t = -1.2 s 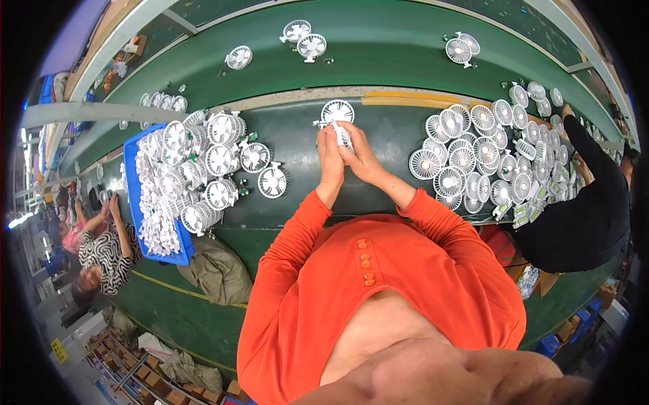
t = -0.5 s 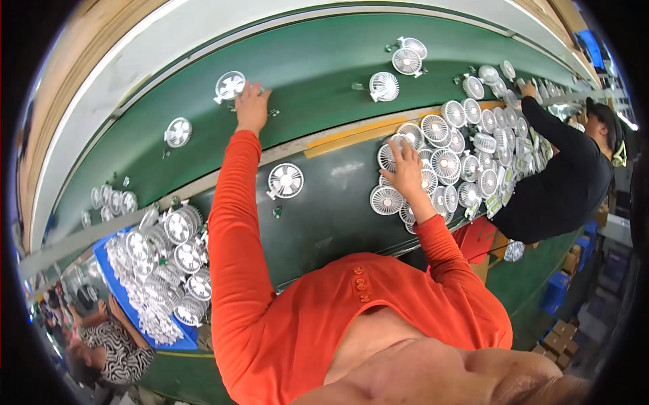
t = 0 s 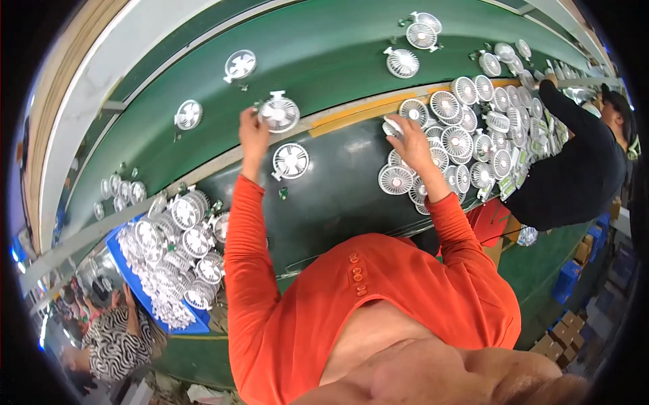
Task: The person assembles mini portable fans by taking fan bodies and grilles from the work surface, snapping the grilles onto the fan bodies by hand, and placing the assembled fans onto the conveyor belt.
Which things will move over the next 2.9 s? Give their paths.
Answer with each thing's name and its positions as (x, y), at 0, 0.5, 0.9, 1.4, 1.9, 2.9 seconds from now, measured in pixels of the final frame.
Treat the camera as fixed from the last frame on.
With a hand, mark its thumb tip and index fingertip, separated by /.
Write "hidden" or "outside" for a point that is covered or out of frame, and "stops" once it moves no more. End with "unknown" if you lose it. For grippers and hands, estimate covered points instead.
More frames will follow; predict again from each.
white mini fan body: (279, 113) (333, 164) (325, 181) (318, 137) (377, 69) (377, 69)
white mini fan body: (240, 65) (240, 65) (240, 65) (240, 65) (261, 52) (327, 142)
round white fan grille: (393, 129) (352, 154) (329, 177) (322, 135) (380, 67) (380, 67)
round white fan grille: (413, 112) (413, 112) (413, 112) (413, 112) (406, 111) (346, 116)
left hand: (261, 120)/(255, 112) (328, 165)/(315, 146) (304, 155)/(325, 149) (313, 135)/(310, 124) (284, 64)/(279, 66) (324, 118)/(325, 112)
right hand: (390, 138)/(391, 118) (350, 146)/(348, 125) (324, 181)/(320, 148) (323, 133)/(314, 122) (389, 123)/(404, 98) (345, 114)/(349, 90)

